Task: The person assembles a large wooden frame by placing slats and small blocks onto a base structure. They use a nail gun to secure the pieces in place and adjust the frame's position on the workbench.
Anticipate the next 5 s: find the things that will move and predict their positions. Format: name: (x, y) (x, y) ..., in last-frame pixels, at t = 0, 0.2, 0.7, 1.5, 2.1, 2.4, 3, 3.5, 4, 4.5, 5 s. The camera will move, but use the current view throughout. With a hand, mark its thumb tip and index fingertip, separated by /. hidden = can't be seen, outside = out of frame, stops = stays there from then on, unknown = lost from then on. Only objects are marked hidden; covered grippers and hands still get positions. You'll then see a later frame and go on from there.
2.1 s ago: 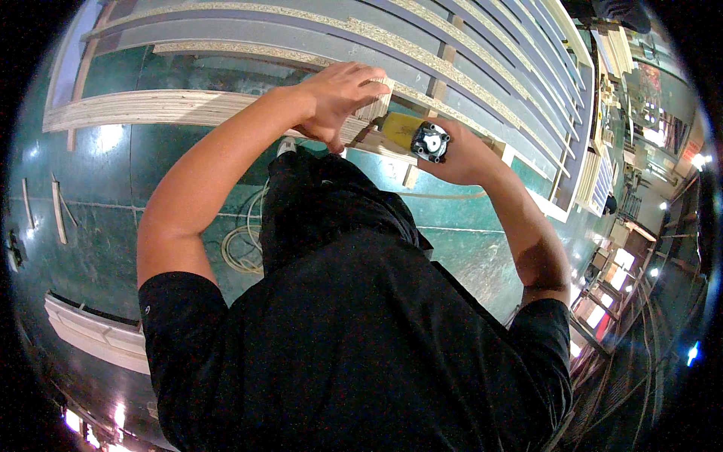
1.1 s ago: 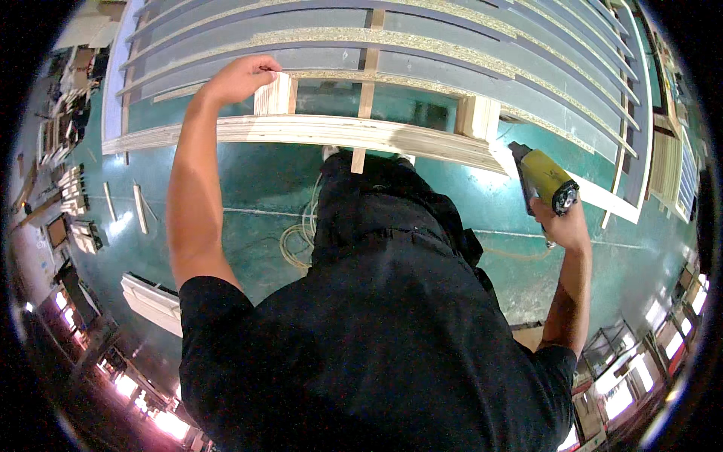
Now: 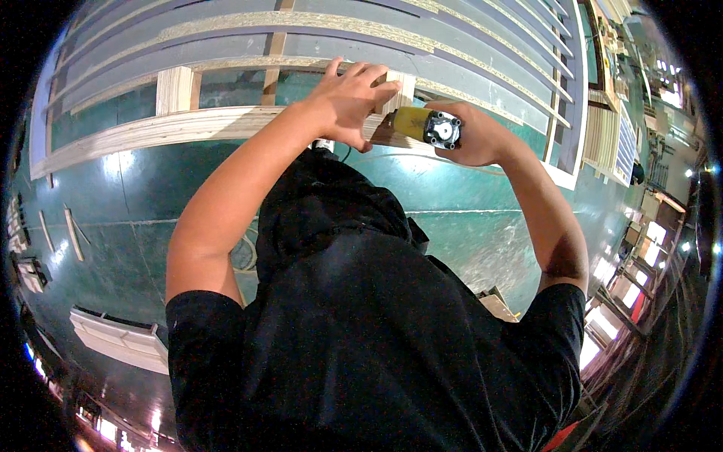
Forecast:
yellow pneumatic nail gun: (425, 125) (427, 123) (435, 133) (399, 235) (380, 354) (415, 340) (410, 324) hidden hidden hidden hidden
left hand: (361, 145)/(399, 84) (360, 145)/(398, 85) (358, 141)/(397, 84) (366, 122)/(379, 78) (358, 67)/(392, 40) (412, 225)/(430, 205) (321, 250)/(309, 235) (340, 245)/(329, 242) (285, 208)/(276, 206) (257, 224)/(252, 234) (160, 140)/(155, 136)
right hand: (439, 155)/(421, 113) (439, 153)/(422, 111) (448, 158)/(429, 121) (398, 249)/(403, 235) (383, 348)/(380, 352) (408, 341)/(412, 343) (402, 327)/(405, 324) (439, 300)/(448, 297) (390, 251)/(395, 238) (359, 218)/(359, 208) (432, 110)/(443, 96)

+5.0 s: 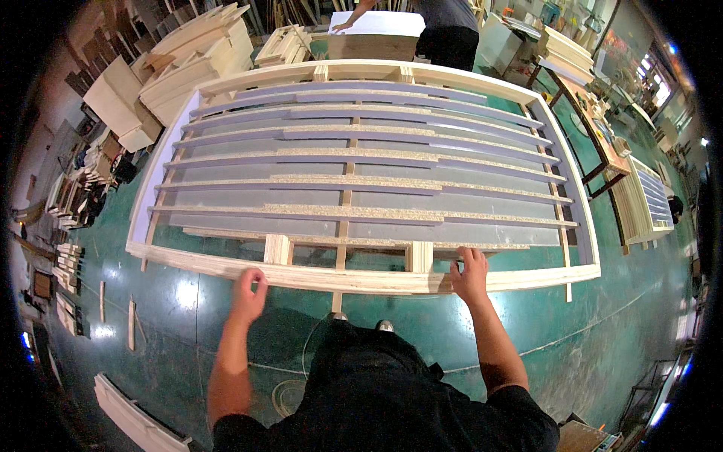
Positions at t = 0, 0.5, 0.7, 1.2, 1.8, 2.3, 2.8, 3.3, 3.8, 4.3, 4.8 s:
left hand: (264, 280)/(260, 277) (250, 249)/(242, 255) (248, 250)/(239, 259) (242, 241)/(235, 247) (235, 277)/(236, 258) (238, 278)/(238, 257) (241, 282)/(241, 257) (239, 252)/(233, 252) (241, 249)/(232, 253) (239, 250)/(230, 255) (234, 249)/(225, 252)
right hand: (454, 263)/(459, 251) (456, 265)/(459, 267) (455, 266)/(459, 269) (444, 259)/(452, 264) (442, 291)/(446, 271) (447, 286)/(450, 274) (447, 295)/(451, 270) (446, 265)/(457, 262) (463, 258)/(470, 259) (467, 258)/(475, 258) (460, 257)/(468, 261)

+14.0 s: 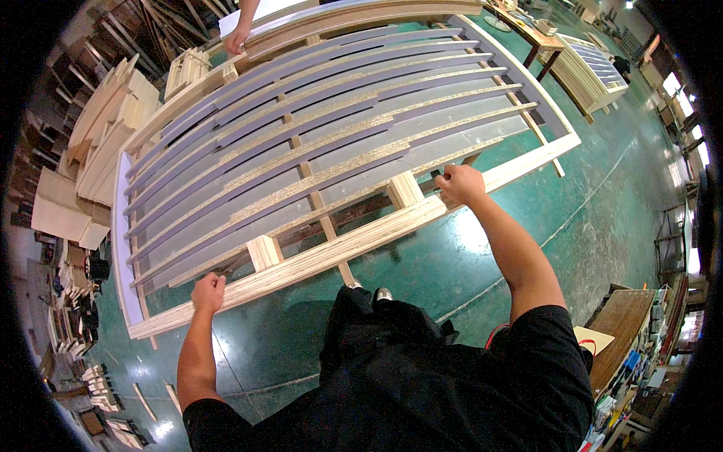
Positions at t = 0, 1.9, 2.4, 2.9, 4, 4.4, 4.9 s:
long thin chipboard strip: hidden hidden hidden hidden (378, 57) (354, 137) (317, 203)
right hand: (441, 179)/(450, 181) outside (469, 451)/outside (559, 193)/(530, 161) (403, 64)/(409, 58) (378, 144)/(380, 134) (336, 199)/(342, 190)

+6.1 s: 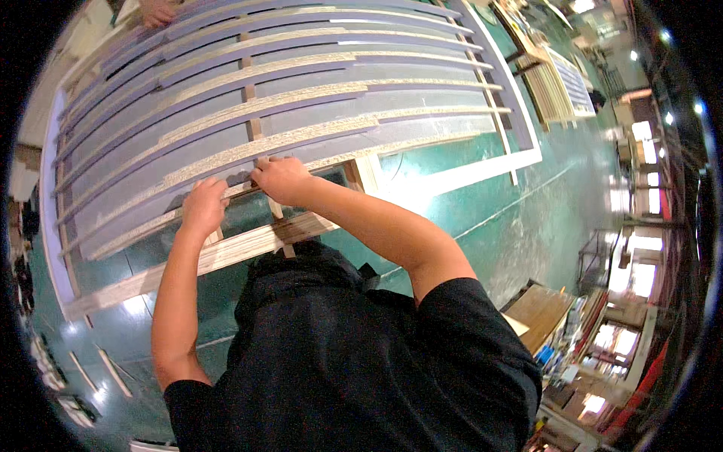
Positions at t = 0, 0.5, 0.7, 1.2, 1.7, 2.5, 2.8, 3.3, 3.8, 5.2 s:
long thin chipboard strip: (246, 188) (252, 182) (249, 181) (280, 178) (267, 180) (264, 182) (264, 181) (264, 181) (263, 181) (272, 189)
left hand: (225, 202)/(224, 191) (224, 201)/(222, 186) (225, 202)/(223, 187) (243, 199)/(244, 188) (233, 202)/(230, 190) (231, 202)/(230, 190) (232, 202)/(229, 190) (232, 202)/(229, 190) (232, 203)/(230, 191) (180, 108)/(190, 82)
right hand: (269, 184)/(266, 177) (277, 182)/(272, 166) (280, 179)/(272, 164) (304, 179)/(300, 170) (289, 183)/(286, 172) (287, 183)/(286, 173) (287, 183)/(285, 174) (287, 183)/(286, 173) (285, 185)/(285, 174) (392, 71)/(385, 52)

